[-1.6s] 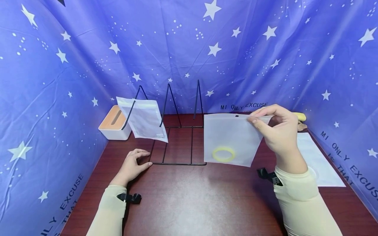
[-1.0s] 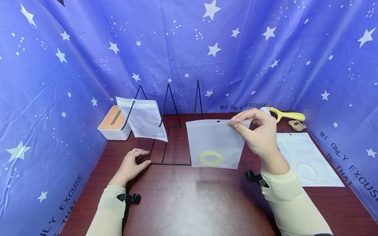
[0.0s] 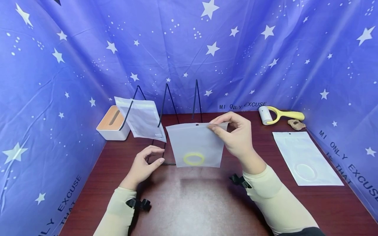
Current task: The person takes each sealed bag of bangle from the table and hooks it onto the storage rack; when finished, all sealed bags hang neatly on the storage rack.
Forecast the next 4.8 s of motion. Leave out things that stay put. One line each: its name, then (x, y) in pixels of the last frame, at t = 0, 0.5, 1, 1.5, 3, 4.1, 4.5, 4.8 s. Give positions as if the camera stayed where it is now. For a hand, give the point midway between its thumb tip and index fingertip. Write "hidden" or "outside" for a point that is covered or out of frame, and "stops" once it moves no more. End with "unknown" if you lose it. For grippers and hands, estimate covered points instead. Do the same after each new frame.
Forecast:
sealed bag with yellow bangle: (197, 145) (190, 148) (185, 147) (182, 146) (162, 143) (163, 132) (164, 126) (164, 122)
left hand: (166, 156) (174, 165) (170, 162) (165, 160) (149, 157) (149, 145) (149, 140) (150, 137)
right hand: (216, 126) (207, 129) (203, 132) (200, 131) (178, 129) (178, 117) (180, 111) (181, 109)

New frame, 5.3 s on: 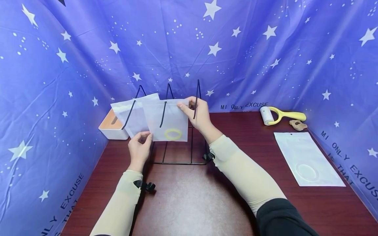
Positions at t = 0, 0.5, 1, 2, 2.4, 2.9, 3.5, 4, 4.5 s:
left hand: (153, 134) (153, 134) (153, 134) (151, 145) (152, 153) (154, 156) stops
right hand: (184, 106) (186, 107) (188, 106) (211, 114) (228, 115) (247, 109) (268, 105) (277, 106) (284, 112)

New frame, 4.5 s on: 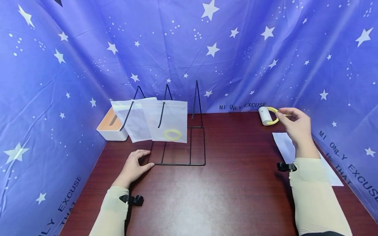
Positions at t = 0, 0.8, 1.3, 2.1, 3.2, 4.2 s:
sealed bag with white bangle: (289, 149) (289, 149) (298, 160) (297, 161) (282, 163) (281, 163)
right hand: (282, 112) (288, 131) (292, 137) (289, 147) (276, 162) (282, 140)

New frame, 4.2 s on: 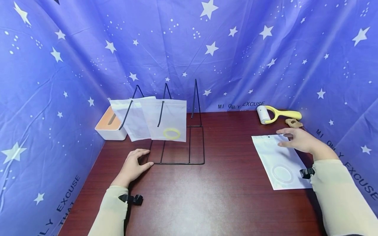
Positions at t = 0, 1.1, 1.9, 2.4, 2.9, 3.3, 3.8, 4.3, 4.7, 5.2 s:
sealed bag with white bangle: (279, 161) (280, 162) (281, 161) (281, 158) (276, 152) (273, 149) (269, 136) (262, 134) (256, 130) (246, 131)
right hand: (281, 139) (284, 139) (285, 141) (292, 135) (297, 130) (296, 127) (296, 120) (288, 115) (283, 111) (271, 111)

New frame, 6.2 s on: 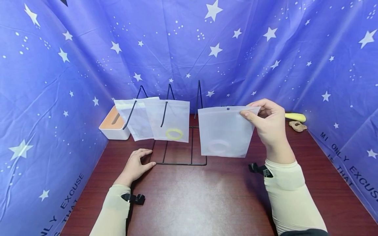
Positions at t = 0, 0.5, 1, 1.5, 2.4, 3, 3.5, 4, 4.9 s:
sealed bag with white bangle: (226, 132) (227, 131) (223, 135) (214, 134) (201, 138) (196, 140) stops
left hand: (155, 158) (155, 158) (155, 157) (157, 154) (180, 154) (179, 156) stops
right hand: (249, 110) (249, 109) (247, 113) (238, 113) (221, 118) (215, 120) stops

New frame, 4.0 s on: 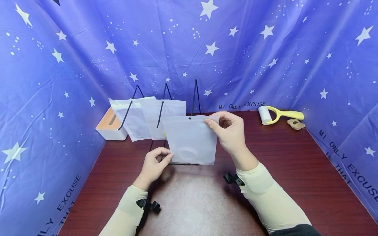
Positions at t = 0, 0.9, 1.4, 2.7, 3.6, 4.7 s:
sealed bag with white bangle: (191, 140) (191, 141) (192, 139) (192, 127) (191, 120) (193, 117)
left hand: (174, 156) (174, 156) (174, 154) (176, 143) (176, 135) (178, 133)
right hand: (210, 120) (211, 119) (212, 118) (211, 110) (211, 100) (212, 99)

